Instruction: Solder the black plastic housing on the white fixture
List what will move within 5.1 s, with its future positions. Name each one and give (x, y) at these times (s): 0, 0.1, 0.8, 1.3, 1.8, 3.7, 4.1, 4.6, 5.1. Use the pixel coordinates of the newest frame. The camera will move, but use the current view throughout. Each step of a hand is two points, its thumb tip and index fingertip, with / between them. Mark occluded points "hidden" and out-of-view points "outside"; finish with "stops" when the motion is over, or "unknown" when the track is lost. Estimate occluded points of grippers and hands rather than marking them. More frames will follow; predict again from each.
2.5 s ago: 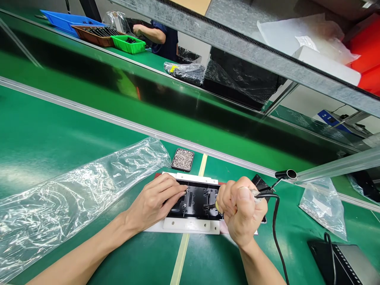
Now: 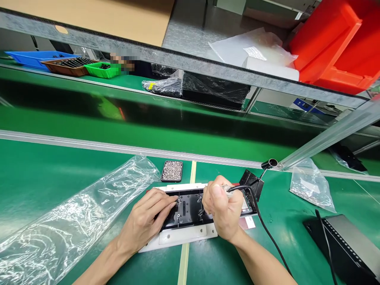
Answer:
yellow-handled soldering iron: (214, 201) (215, 201) (214, 202) (214, 201) (218, 196) (223, 201) (215, 202) (208, 207) (208, 207)
right hand: (212, 186)/(213, 202) (211, 186)/(214, 201) (210, 185)/(213, 200) (211, 186)/(214, 200) (224, 183)/(211, 186) (216, 185)/(212, 204) (220, 183)/(216, 204) stops

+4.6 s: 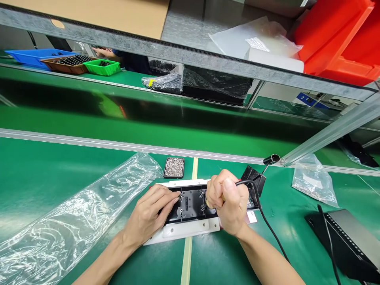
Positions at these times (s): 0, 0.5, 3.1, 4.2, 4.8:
yellow-handled soldering iron: (210, 201) (210, 201) (224, 197) (208, 202) (207, 203)

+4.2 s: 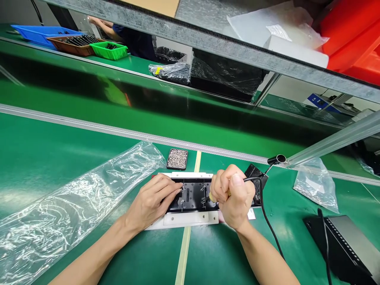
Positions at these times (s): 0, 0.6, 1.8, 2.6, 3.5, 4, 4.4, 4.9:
yellow-handled soldering iron: (213, 196) (211, 196) (210, 196) (209, 197) (207, 197) stops

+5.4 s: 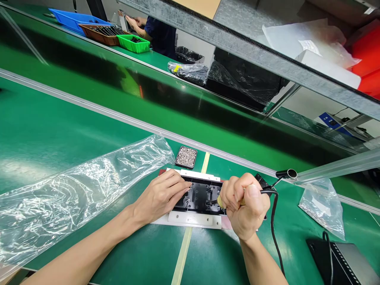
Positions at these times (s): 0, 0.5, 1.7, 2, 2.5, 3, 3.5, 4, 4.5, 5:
yellow-handled soldering iron: (221, 200) (221, 201) (221, 200) (220, 200) (220, 201) (221, 201) (221, 200) (224, 200) (241, 182) (229, 180)
right hand: (247, 179)/(239, 201) (247, 181)/(238, 201) (246, 179)/(238, 201) (247, 179)/(238, 201) (246, 179)/(238, 201) (247, 179)/(239, 201) (246, 181)/(238, 201) (245, 186)/(243, 205) (277, 158)/(270, 178) (256, 154)/(248, 176)

